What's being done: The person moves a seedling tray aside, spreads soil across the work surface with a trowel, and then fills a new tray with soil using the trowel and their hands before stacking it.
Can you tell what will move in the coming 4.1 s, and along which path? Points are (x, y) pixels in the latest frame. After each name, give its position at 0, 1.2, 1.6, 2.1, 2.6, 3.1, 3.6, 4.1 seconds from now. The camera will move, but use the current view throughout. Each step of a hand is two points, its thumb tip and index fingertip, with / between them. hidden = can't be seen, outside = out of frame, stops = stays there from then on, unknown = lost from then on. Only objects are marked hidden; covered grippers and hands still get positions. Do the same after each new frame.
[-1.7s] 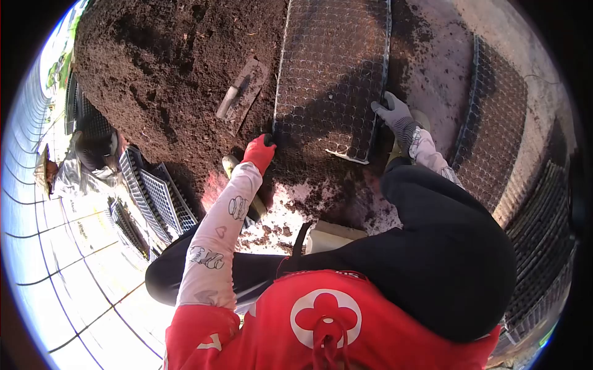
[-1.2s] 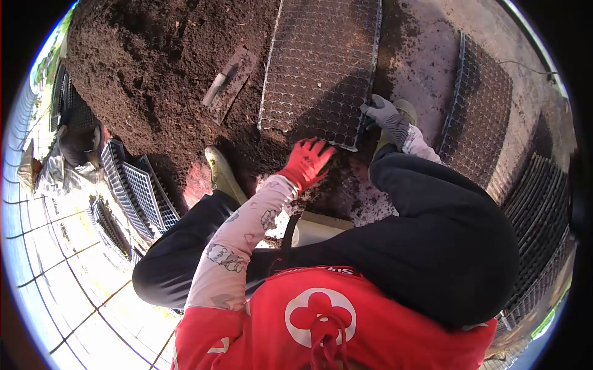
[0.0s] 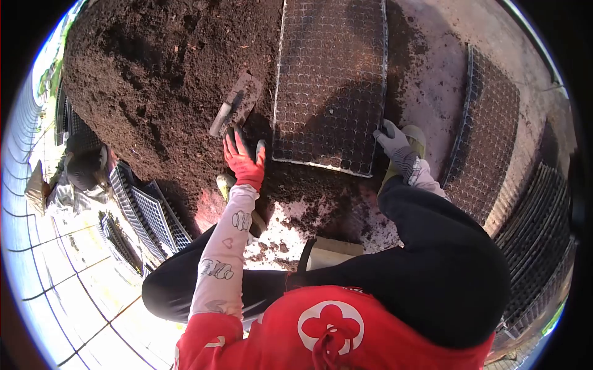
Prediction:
soil-filled seedling tray: (332, 81) (365, 52) (487, 91) (496, 139) (492, 135) (491, 132) stops
left hand: (262, 145)/(234, 131) (300, 18)/(299, 11) (470, 50)/(459, 32) (477, 121)/(472, 99) (475, 122)/(464, 99) (467, 146)/(449, 115) (467, 145)/(460, 126) (468, 140)/(457, 120)
right hand: (373, 132)/(376, 121) (422, 59)/(424, 45) (533, 115)/(533, 109) (519, 170)/(520, 167) (514, 166)/(514, 164) (514, 167)/(512, 165) (516, 166)/(514, 165) (515, 162)/(514, 162)

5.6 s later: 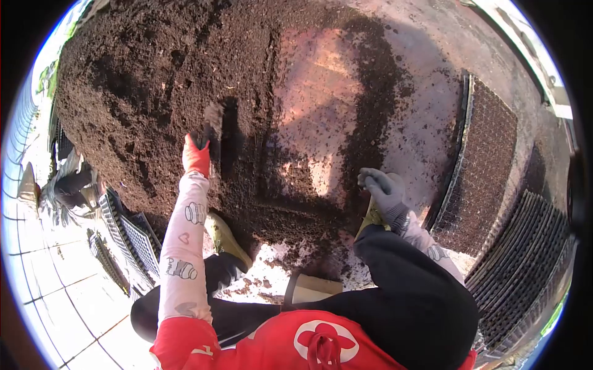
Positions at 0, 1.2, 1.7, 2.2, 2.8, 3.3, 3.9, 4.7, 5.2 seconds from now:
flat metal trowel: (212, 141) (294, 49) (282, 99) (349, 229) (251, 181) (239, 182) (299, 12) (232, 146) (203, 159)
left hand: (209, 140)/(189, 129) (289, 40)/(283, 35) (280, 90)/(272, 84) (343, 231)/(341, 217) (246, 176)/(240, 171) (236, 181)/(227, 172) (304, 2)/outside (230, 142)/(216, 128) (155, 230)/(141, 210)
right hand: (370, 181)/(366, 168) (371, 185)/(370, 174) (371, 185)/(371, 175) (422, 177)/(401, 174) (397, 172)/(386, 170) (399, 171)/(386, 171) (377, 167)/(368, 167) (373, 170)/(365, 168) (352, 160)/(344, 160)

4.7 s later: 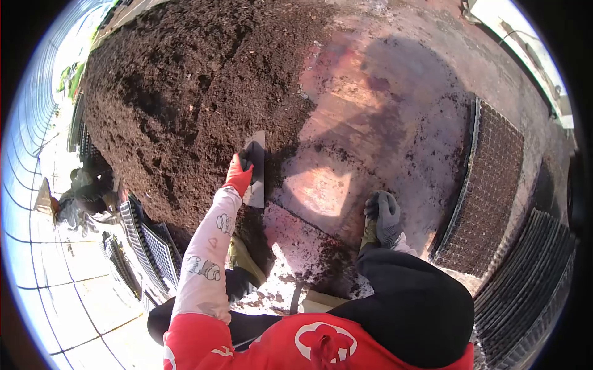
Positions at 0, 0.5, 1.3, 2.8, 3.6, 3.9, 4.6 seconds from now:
flat metal trowel: (254, 168) (227, 179) (227, 179) (227, 179) (227, 179) (227, 179) (230, 103)
black plastic seedling tray: hidden (138, 273) (151, 268) (117, 290) (319, 175) (344, 169) (327, 127)
left hand: (252, 165)/(239, 151) (178, 240)/(166, 221) (174, 274)/(172, 275) (136, 323)/(130, 318) (324, 228)/(310, 196) (230, 184)/(201, 176) (235, 108)/(221, 101)
right hand: (382, 196)/(375, 194) (363, 186)/(355, 186) (438, 157)/(430, 159) (401, 178)/(403, 182) (366, 142)/(357, 130) (386, 151)/(378, 146) (356, 140)/(359, 134)

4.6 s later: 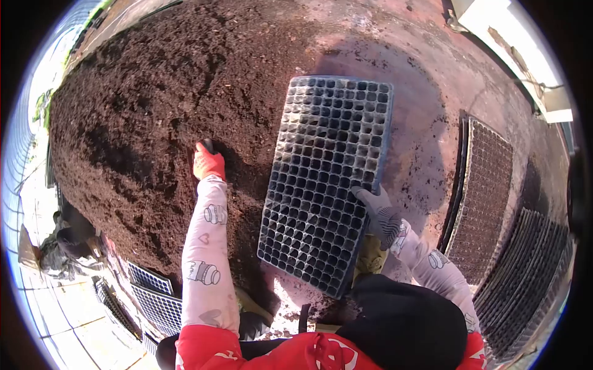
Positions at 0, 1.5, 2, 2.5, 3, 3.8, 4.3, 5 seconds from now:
flat metal trowel: (208, 148) (252, 90) (297, 108) (320, 104) (220, 140) (221, 163) (220, 163) (216, 153)
black plastic seedling tray: (326, 180) (319, 164) stops
left hand: (215, 153)/(198, 146) (257, 98)/(246, 85) (306, 124)/(302, 104) (326, 113)/(324, 94) (233, 155)/(211, 141) (222, 168)/(211, 158) (220, 169)/(210, 158) (217, 154)/(206, 146)
right hand: (356, 190)/(358, 180) (360, 192)/(364, 172) (362, 195)/(363, 175) (361, 190)/(366, 170) (335, 143)/(328, 130) (319, 110)/(323, 94) (345, 111)/(344, 94) (342, 176)/(347, 148)

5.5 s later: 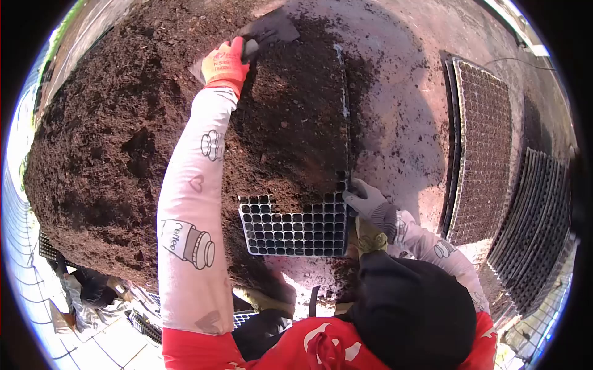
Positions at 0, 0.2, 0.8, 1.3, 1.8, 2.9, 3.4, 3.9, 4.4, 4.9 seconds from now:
flat metal trowel: (248, 46) (260, 80) (285, 202) (187, 261) (214, 208) (213, 214) stops
left hand: (246, 66)/(237, 49) (261, 105)/(263, 80) (278, 220)/(286, 205) (206, 257)/(188, 255) (226, 208)/(218, 205) (250, 227)/(246, 218) (323, 209)/(305, 174) (330, 264)/(333, 244) (272, 251)/(259, 235) (303, 211)/(277, 193)

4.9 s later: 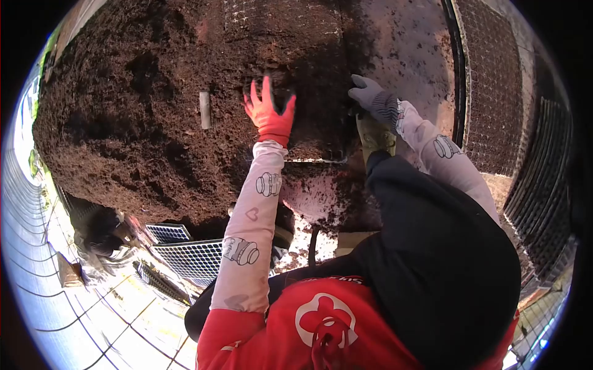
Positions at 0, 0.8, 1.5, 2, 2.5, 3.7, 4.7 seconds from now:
flat metal trowel: (205, 110) (205, 106) (221, 109) (282, 72) outside (249, 126) (307, 32)
left hand: (296, 101)/(267, 81) (223, 112)/(191, 103) (220, 133)/(204, 113) (285, 80)/(289, 59) outside (243, 144)/(232, 133) (296, 44)/(283, 28)
right hand: (348, 91)/(350, 76) (333, 102)/(340, 77) (359, 82)/(361, 71) (378, 83)/(374, 73) (370, 84)/(361, 76) (366, 84)/(359, 76) (345, 89)/(353, 74)

